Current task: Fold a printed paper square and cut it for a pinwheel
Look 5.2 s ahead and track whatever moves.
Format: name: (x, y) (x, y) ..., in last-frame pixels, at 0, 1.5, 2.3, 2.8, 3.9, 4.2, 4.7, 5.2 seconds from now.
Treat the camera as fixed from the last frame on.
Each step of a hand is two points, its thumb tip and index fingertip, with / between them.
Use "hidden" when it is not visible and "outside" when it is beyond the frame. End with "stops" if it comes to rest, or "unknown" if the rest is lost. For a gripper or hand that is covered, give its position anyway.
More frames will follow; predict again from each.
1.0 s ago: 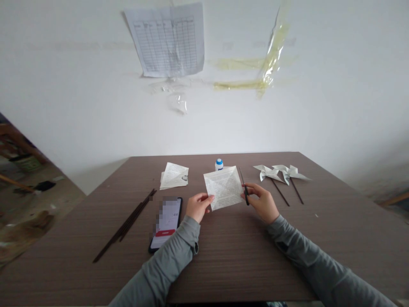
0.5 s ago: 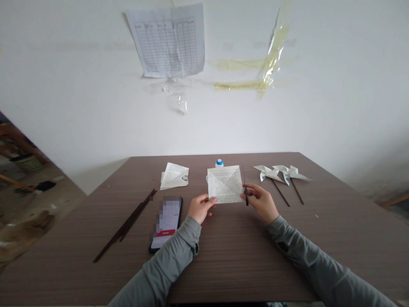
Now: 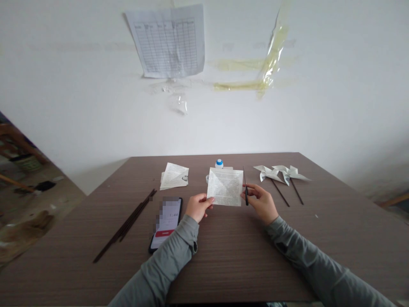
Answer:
creased printed paper square: (226, 187) (224, 187) (222, 187) (218, 183) (203, 175) stops
black-handled scissors: (246, 191) (244, 192) (242, 191) (242, 192) (230, 209) stops
left hand: (219, 199)/(213, 201) (220, 195)/(212, 199) (225, 201)/(217, 199) (219, 198)/(211, 196) (209, 190)/(200, 190) stops
right hand: (239, 193)/(241, 186) (233, 191)/(241, 188) (232, 190)/(238, 187) (232, 192)/(240, 189) (225, 215)/(224, 210) (224, 218)/(223, 212) stops

